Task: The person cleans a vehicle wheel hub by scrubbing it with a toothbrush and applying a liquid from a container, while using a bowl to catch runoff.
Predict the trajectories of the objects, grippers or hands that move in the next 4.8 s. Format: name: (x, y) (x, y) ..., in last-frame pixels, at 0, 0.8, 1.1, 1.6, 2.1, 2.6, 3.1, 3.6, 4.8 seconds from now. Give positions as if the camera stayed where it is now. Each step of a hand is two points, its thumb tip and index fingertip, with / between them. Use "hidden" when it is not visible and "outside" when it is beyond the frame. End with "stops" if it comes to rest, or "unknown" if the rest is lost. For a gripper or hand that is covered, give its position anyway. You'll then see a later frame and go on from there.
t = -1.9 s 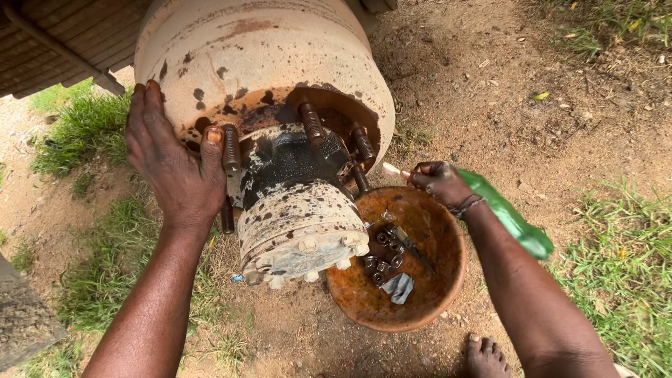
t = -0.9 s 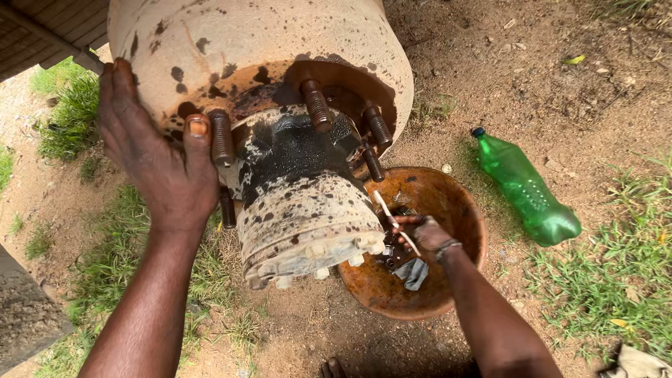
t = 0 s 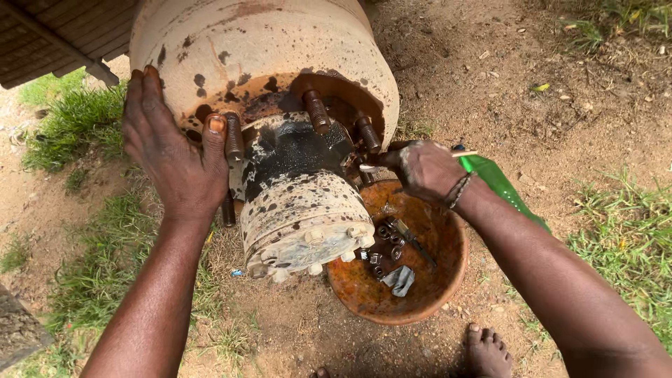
white toothbrush: (412, 161) (408, 172) (386, 180) (372, 189) (421, 184) (408, 158) (405, 168) (415, 169) (390, 182)
right hand: (392, 154)/(398, 171) (395, 180)/(378, 174) (387, 187)/(382, 178) (378, 206)/(374, 188) (395, 180)/(389, 184) (388, 173)/(375, 179) (393, 179)/(376, 179) (393, 178)/(383, 177) (394, 198)/(387, 190)

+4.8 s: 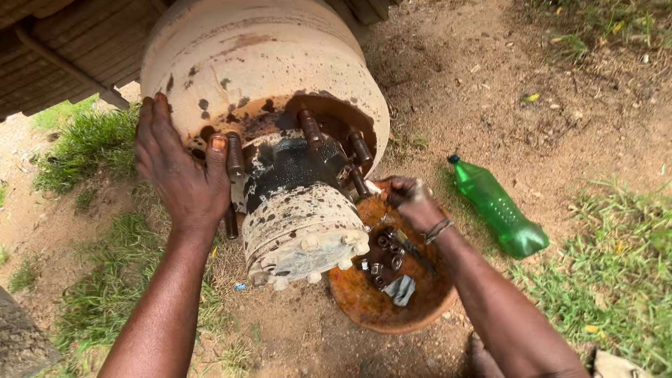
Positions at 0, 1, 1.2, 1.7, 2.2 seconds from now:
white toothbrush: (386, 195) (387, 224) (366, 224) (382, 216) (385, 202)
right hand: (390, 211)/(384, 203) (371, 204)/(365, 206) (366, 206)/(362, 202) (378, 190)/(371, 182) (382, 201)/(378, 194)

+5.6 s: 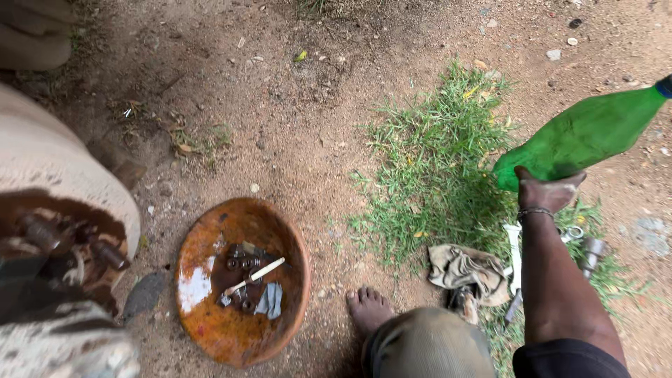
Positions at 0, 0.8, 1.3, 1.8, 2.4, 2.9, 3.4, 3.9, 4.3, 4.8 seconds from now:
white toothbrush: (254, 276) (254, 276) (254, 276) (258, 289) (263, 305) (277, 302) (197, 193) (5, 201) (140, 186) (142, 174)
green plastic bottle: (583, 136) (548, 148) hidden hidden hidden hidden hidden hidden hidden hidden
right hand: (520, 168)/(585, 172) (507, 185)/(527, 183) (278, 262)/(276, 256) (268, 273)/(271, 269) (277, 288)/(287, 299) (288, 294)/(288, 282) (220, 195)/(215, 193) (46, 191)/(56, 186) (144, 183)/(161, 178) (153, 178)/(180, 175)

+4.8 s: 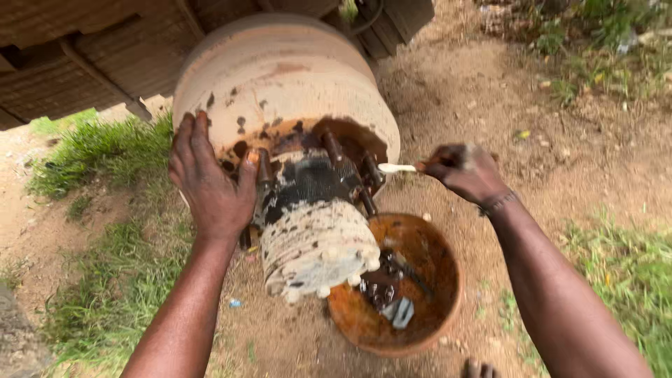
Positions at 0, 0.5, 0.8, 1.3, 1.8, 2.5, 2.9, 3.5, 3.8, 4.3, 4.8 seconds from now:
white toothbrush: (416, 168) (399, 179) (383, 196) (416, 178) (402, 175) (399, 172) (402, 171) (395, 173) (396, 172) (396, 177) (412, 178)
right hand: (416, 174)/(428, 181) (417, 173)/(420, 180) (402, 193)/(405, 194) (411, 174)/(417, 180) (405, 176)/(415, 184) (411, 171)/(416, 178) (405, 171)/(415, 184) (404, 175)/(409, 183) (405, 175)/(413, 184) (406, 175)/(413, 186) (417, 181)/(418, 185)

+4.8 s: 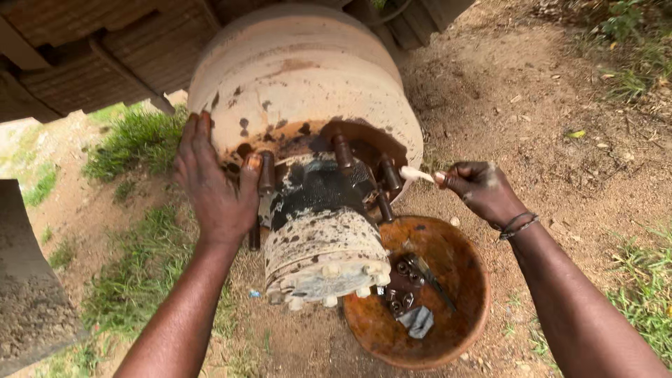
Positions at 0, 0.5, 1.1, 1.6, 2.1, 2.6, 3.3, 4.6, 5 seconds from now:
white toothbrush: (433, 178) (427, 207) (429, 174) (434, 175) (406, 180) (406, 182) (414, 200) (394, 275) (394, 260)
right hand: (437, 182)/(439, 185) (427, 202)/(440, 213) (442, 173)/(442, 178) (430, 177)/(436, 184) (426, 177)/(435, 184) (422, 176)/(429, 186) (420, 195)/(448, 199) (408, 284)/(411, 282) (405, 263)/(400, 262)

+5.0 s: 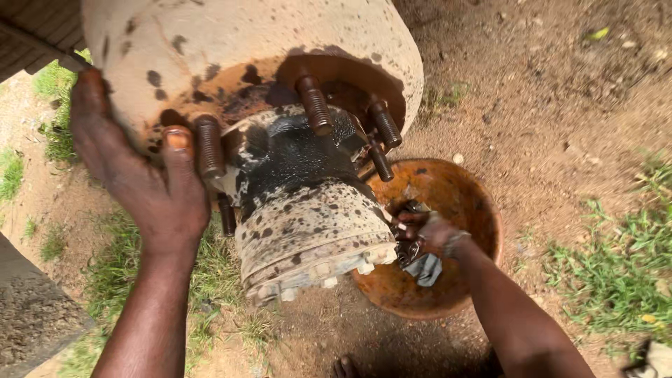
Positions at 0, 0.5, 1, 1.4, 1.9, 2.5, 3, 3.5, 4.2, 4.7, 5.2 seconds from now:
white toothbrush: (397, 223) (443, 165) (399, 159) (388, 164) (410, 171) (401, 171) (402, 171) (396, 176) (403, 178) (409, 179) (401, 168)
left hand: (173, 130)/(91, 83) (217, 128)/(132, 82) (294, 281)/(277, 236) (198, 188)/(140, 135) (199, 162)/(122, 98) (204, 157)/(113, 91) (198, 159)/(114, 92) (198, 158)/(113, 90) (196, 162)/(112, 92) (201, 155)/(117, 97) (205, 156)/(119, 95)
right hand: (409, 225)/(403, 223) (456, 170)/(452, 161) (408, 161)/(419, 161) (406, 161)/(405, 160) (404, 169)/(408, 172) (405, 166)/(401, 167) (402, 169)/(402, 170) (401, 172)/(402, 174) (414, 169)/(421, 175) (405, 166)/(402, 167) (399, 160)/(404, 161)

